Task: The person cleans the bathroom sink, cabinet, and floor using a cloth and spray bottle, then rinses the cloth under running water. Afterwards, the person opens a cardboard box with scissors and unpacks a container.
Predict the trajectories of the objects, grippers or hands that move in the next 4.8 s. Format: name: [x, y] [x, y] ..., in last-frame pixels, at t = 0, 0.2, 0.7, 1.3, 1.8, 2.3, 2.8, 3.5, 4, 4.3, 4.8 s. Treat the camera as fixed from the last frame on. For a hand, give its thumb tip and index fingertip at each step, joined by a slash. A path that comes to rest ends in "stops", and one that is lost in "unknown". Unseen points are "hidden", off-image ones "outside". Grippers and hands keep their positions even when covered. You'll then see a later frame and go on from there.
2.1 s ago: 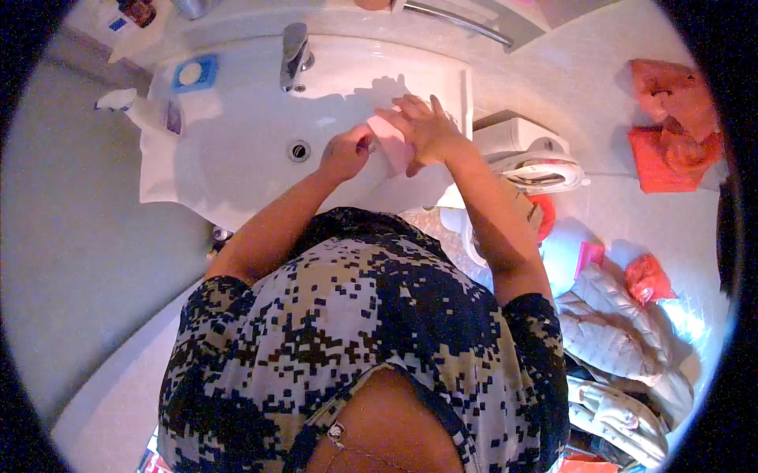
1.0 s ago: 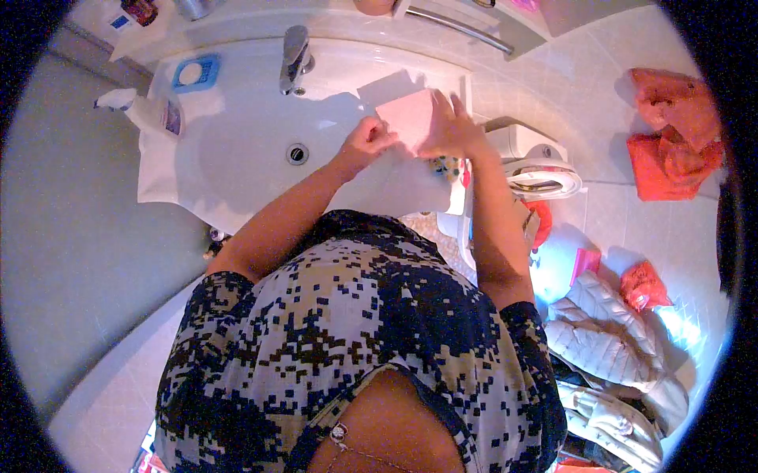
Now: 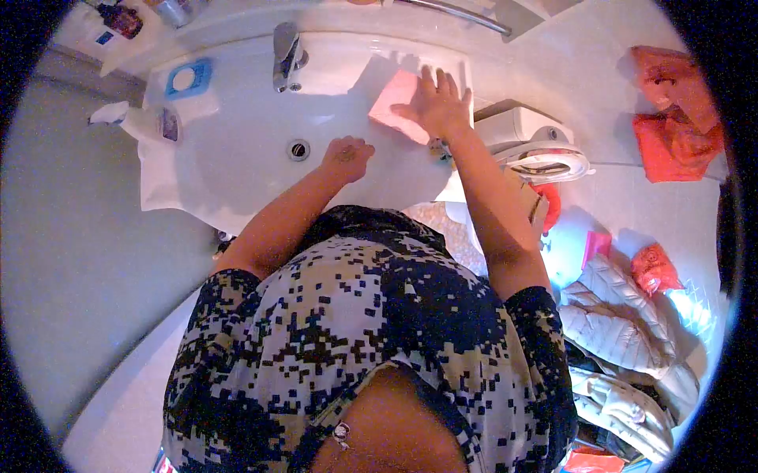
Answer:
pink cardboard box: [402, 106] [387, 105] [439, 98] [452, 138] [457, 141] [442, 141] [462, 152] [473, 148] [471, 146] [471, 145] [483, 141]
clear plastic wrap: hidden hidden hidden hidden hidden [371, 134] [382, 148] [392, 155] [390, 154] [401, 160] [430, 172]
left hand: [365, 157]/[363, 156] [373, 154]/[377, 148] [353, 158]/[352, 152] [297, 71]/[294, 74] [354, 136]/[342, 99] [399, 162]/[392, 129] [410, 190]/[416, 90] [429, 192]/[406, 96] [420, 180]/[425, 106] [430, 179]/[436, 112] [458, 184]/[467, 111]
right hand: [395, 110]/[427, 68] [381, 132]/[391, 73] [464, 98]/[477, 83] [494, 140]/[470, 128] [497, 149]/[463, 125] [487, 154]/[463, 130] [470, 205]/[497, 113] [515, 196]/[516, 133] [507, 199]/[513, 126] [517, 158]/[504, 122] [525, 164]/[503, 122]

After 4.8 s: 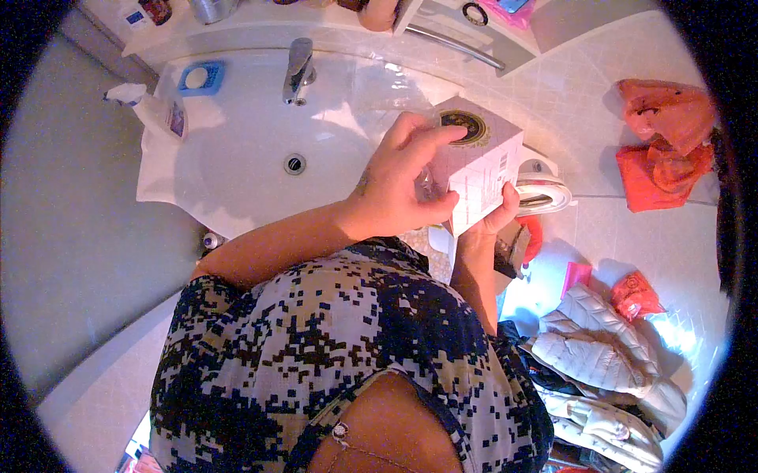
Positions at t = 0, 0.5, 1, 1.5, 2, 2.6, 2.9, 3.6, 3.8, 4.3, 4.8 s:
pink cardboard box: [471, 163] [463, 160] [438, 148] [417, 197] [412, 201] [409, 198] [406, 200] [413, 204] [412, 202] [418, 205] [413, 211]
clear plastic wrap: [424, 184] [404, 160] hidden hidden hidden hidden hidden hidden hidden hidden hidden
left hand: [448, 198]/[460, 133] [422, 164]/[434, 115] [399, 163]/[416, 141] [400, 204]/[409, 197] [403, 192]/[414, 178] [393, 185]/[409, 163] [400, 182]/[423, 173] [424, 178]/[431, 172] [420, 178]/[427, 170] [422, 182]/[422, 177] [415, 180]/[414, 177]
right hand: [509, 187]/[490, 149] [503, 190]/[511, 152] [438, 202]/[474, 136] [406, 219]/[442, 168] [402, 224]/[437, 177] [411, 231]/[443, 179] [413, 233]/[440, 178] [416, 231]/[447, 184] [417, 231]/[448, 180] [435, 227]/[454, 183] [430, 186]/[430, 175]

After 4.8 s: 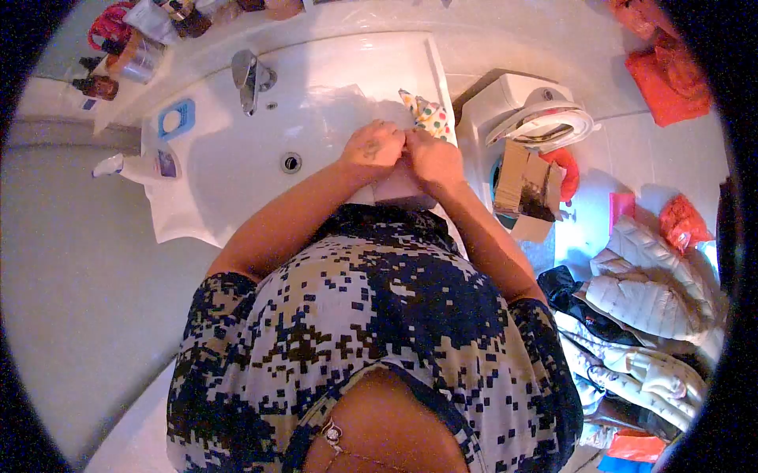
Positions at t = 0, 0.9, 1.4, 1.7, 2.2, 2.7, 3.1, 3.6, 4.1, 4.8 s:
pink cardboard box: [402, 179] [403, 170] [397, 170] [398, 170] [397, 176] [388, 167] [374, 155] [386, 158] [388, 154] [382, 152]
round pink container: hidden hidden hidden hidden hidden hidden hidden [370, 181] [396, 161] [414, 153]
clear plastic wrap: hidden hidden hidden hidden hidden hidden [337, 154] [329, 146] [321, 139] [292, 167]
left hand: [393, 146]/[393, 143] [363, 141]/[365, 126] [354, 155]/[350, 139] [336, 136]/[320, 121] [372, 159]/[376, 141] [359, 124]/[369, 122] [343, 108]/[355, 101] [331, 113]/[339, 104] [317, 109]/[324, 97] [282, 144]/[280, 133]
right hand: [412, 148]/[410, 136] [420, 189]/[434, 168] [415, 193]/[427, 170] [416, 193]/[429, 174] [428, 211]/[428, 206] [405, 193]/[409, 159] [383, 168]/[390, 116] [416, 183]/[422, 163] [457, 179]/[463, 162] [441, 171]/[438, 150]

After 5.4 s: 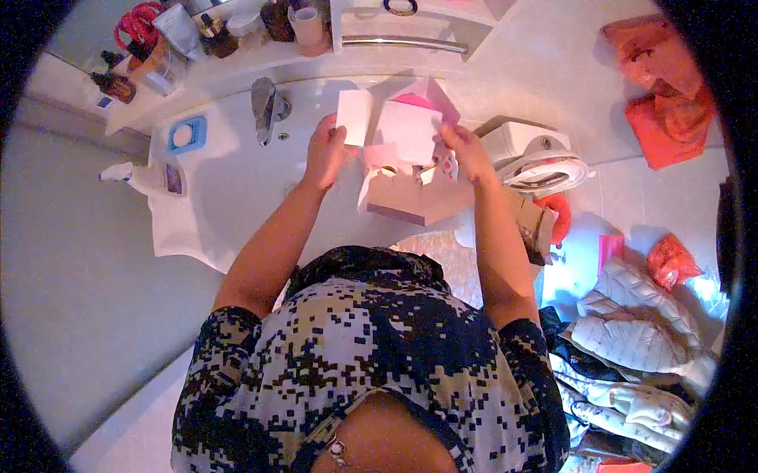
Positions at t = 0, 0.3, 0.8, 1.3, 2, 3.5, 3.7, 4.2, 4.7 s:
pink cardboard box: [409, 151] [405, 146] [398, 143] [402, 131] [433, 134] stops
round pink container: [413, 103] [434, 131] [423, 136] [455, 125] [420, 249] [415, 187] stops
clear plastic wrap: [348, 156] [350, 156] [353, 156] [356, 156] [345, 204] [413, 336] [397, 330] [351, 338] [345, 374]
left hand: [343, 128]/[341, 117] [385, 149]/[381, 138] [355, 135]/[348, 132] [359, 111]/[351, 108] [345, 174]/[347, 159] [423, 324]/[421, 328] [406, 321]/[405, 316] [362, 338]/[357, 334] [350, 376]/[346, 370]
right hand: [440, 130]/[440, 131] [410, 101]/[416, 94] [415, 138]/[415, 118] [475, 132]/[479, 125] [440, 262]/[443, 254] [421, 336]/[433, 324] [419, 344]/[425, 341] [322, 406]/[320, 407] [369, 412]/[371, 411]

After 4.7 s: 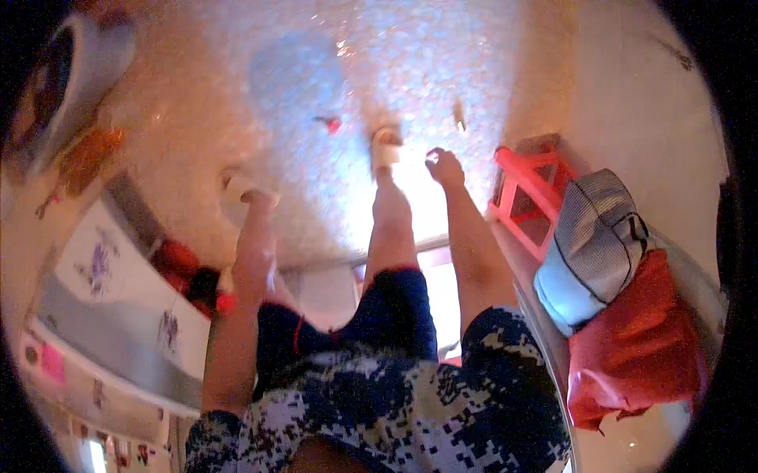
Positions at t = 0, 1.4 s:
clear plastic wrap: [271, 272] [276, 229]
small red plastic piece: [330, 123] [288, 158]
left hand: [275, 262]/[267, 263] [280, 214]/[270, 197]
right hand: [425, 168]/[429, 160] [286, 163]/[294, 160]

